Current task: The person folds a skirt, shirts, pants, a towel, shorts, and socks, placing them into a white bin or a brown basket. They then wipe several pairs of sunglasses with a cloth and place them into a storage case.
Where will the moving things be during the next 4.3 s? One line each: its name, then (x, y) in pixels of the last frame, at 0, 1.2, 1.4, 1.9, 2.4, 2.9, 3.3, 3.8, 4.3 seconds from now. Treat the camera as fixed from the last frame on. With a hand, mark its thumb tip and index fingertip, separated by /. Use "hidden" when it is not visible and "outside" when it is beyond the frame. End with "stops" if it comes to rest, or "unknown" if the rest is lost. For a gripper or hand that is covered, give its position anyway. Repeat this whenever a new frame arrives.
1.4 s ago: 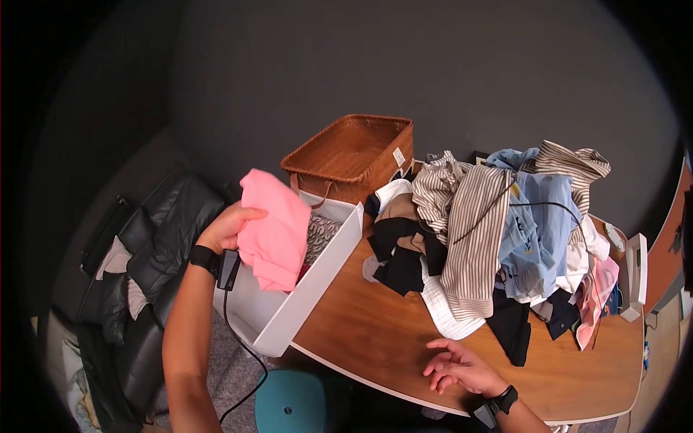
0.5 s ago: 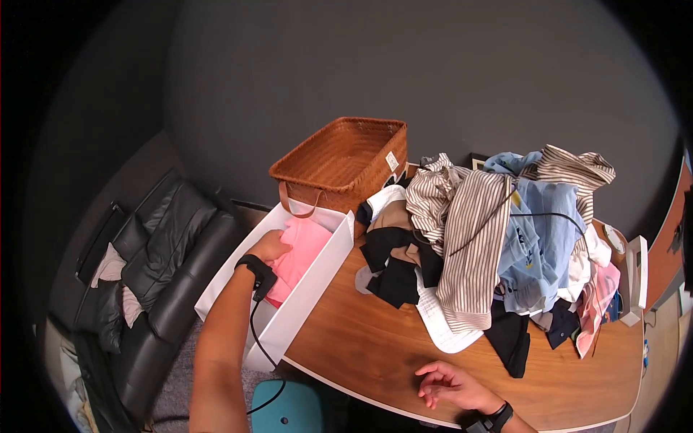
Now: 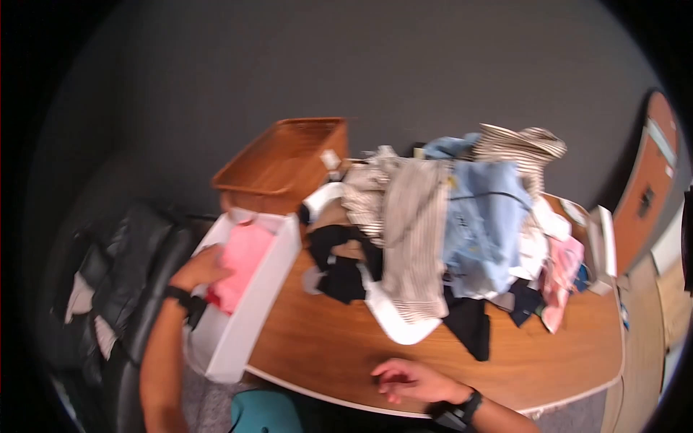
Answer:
plain light blue collared shirt: (495, 221) (502, 221) (509, 227) (571, 340) (566, 360) (511, 354) (500, 348) (516, 293) (493, 308)
light blue printed child's top: (463, 238) (450, 228) (421, 246) (375, 282) (382, 297) (378, 303) stops
left hand: (231, 272)/(222, 255) (439, 272)/(428, 224) (433, 260)/(430, 221) (350, 261)/(362, 247) (357, 271)/(369, 256) (469, 344)/(488, 310) (472, 327)/(489, 303) (474, 219)/(464, 219) (529, 322)/(514, 291)
right hand: (387, 390)/(373, 375) (501, 276)/(487, 264) (525, 276)/(515, 251) (638, 325)/(628, 307) (612, 342)/(594, 315) (523, 384)/(521, 345) (524, 318)/(553, 247) (597, 260)/(574, 260) (529, 341)/(515, 265)

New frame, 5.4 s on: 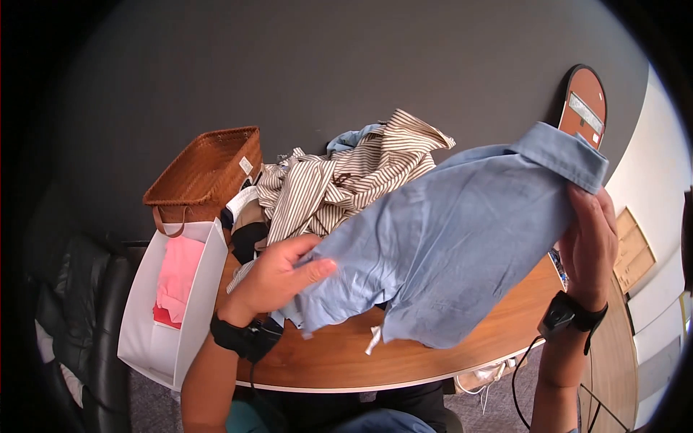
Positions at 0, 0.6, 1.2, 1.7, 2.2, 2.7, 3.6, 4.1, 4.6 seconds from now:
plain light blue collared shirt: (460, 244) (387, 324) (410, 334) (390, 340) (377, 354) (367, 345) (138, 317) (166, 359) (165, 360)
left hand: (334, 265)/(335, 262) (345, 267)/(339, 257) (395, 385)/(390, 362) (363, 319)/(369, 316) (363, 353)/(355, 324) (363, 339)/(366, 327) (130, 304)/(141, 298) (177, 345)/(181, 334) (179, 343)/(178, 335)
right hand: (572, 189)/(557, 169) (463, 290)/(455, 300) (458, 305)/(450, 315) (420, 366)/(406, 352) (403, 348)/(411, 317) (398, 341)/(401, 329) (346, 355)/(337, 346) (346, 358)/(339, 352) (350, 360)/(339, 352)

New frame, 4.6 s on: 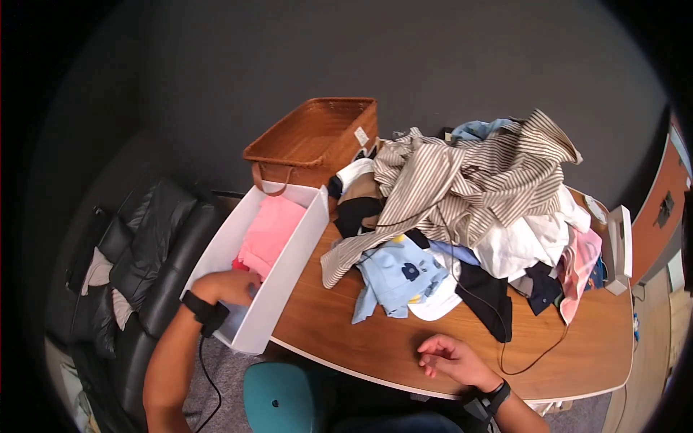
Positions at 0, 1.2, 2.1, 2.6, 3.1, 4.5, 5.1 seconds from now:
light blue printed child's top: (397, 276) (457, 322) (466, 308) (493, 316) (464, 348) (435, 279) (445, 318)
left hand: (255, 301)/(256, 292) (478, 277)/(484, 269) (470, 243)/(467, 235) (507, 287)/(504, 274) (482, 338)/(488, 304) (459, 253)/(467, 228) (360, 227)/(375, 205)
right hand: (429, 361)/(421, 351) (499, 333)/(512, 293) (530, 321)/(541, 277) (540, 315)/(546, 243) (514, 339)/(531, 254) (441, 358)/(443, 343) (552, 352)/(544, 338)

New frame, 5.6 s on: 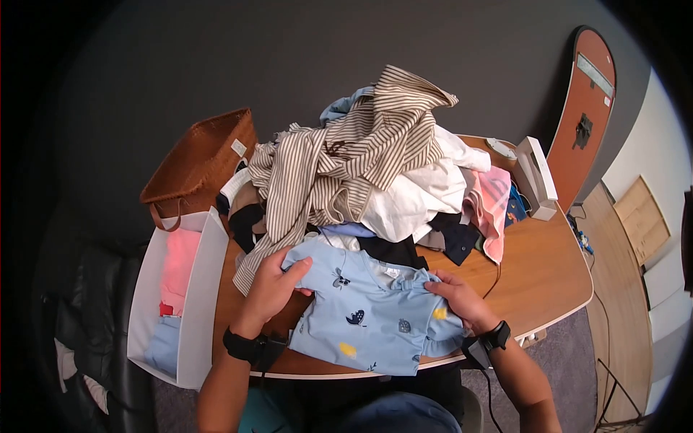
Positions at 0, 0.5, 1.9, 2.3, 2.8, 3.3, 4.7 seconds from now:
light blue printed child's top: (368, 314) (399, 309) (355, 290) (336, 301) (333, 302) (367, 319) (344, 314)
left hand: (310, 263)/(314, 257) (412, 362)/(433, 336) (314, 259)/(288, 244) (329, 284)/(285, 264) (261, 294)/(223, 282) (283, 272)/(261, 267) (303, 278)/(302, 271)
right hand: (426, 286)/(418, 282) (415, 287)/(409, 273) (428, 308)/(434, 297) (415, 317)/(421, 303) (413, 308)/(432, 291) (454, 258)/(454, 213) (362, 353)/(349, 321)

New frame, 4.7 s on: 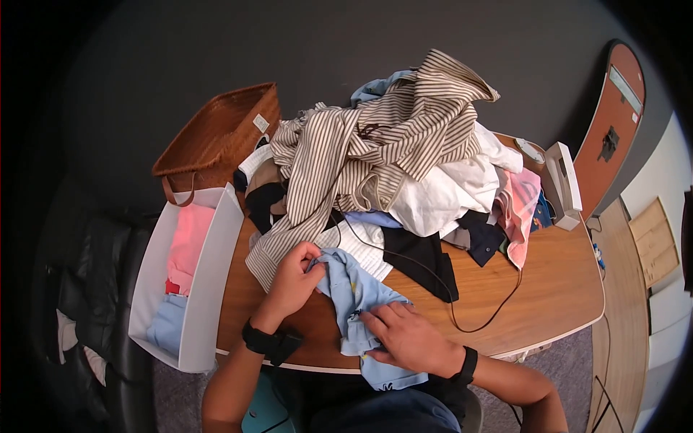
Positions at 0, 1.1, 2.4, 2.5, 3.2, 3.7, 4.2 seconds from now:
light blue printed child's top: (363, 309) (358, 322) (351, 324) (349, 324) (348, 330) (358, 325) (410, 335)
left hand: (322, 266)/(321, 259) (323, 290)/(315, 258) (331, 279)/(322, 267) (329, 277)/(326, 263) (307, 316)/(294, 298) (326, 316)/(326, 298) (402, 328)/(401, 305)
right hand: (377, 351)/(367, 316) (427, 309)/(428, 274) (359, 342)/(343, 312) (358, 338)/(343, 307) (367, 339)/(356, 313) (359, 356)/(351, 319) (421, 337)/(429, 303)

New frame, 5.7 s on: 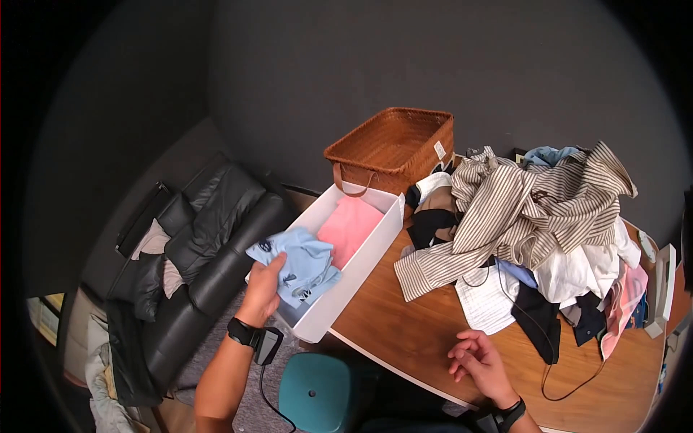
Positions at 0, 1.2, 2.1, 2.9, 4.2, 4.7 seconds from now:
light blue printed child's top: (300, 265) (297, 291) stops
brown and white striped shirt: (536, 206) (536, 206) (543, 268) (653, 293) (675, 298) hidden
left hand: (284, 253)/(289, 246) (434, 274)/(435, 257) (544, 398)/(553, 390) (600, 249)/(597, 211) (659, 328)/(666, 259) unknown
right hand: (458, 353)/(459, 337) (443, 371)/(431, 367) (592, 329)/(594, 305) unknown

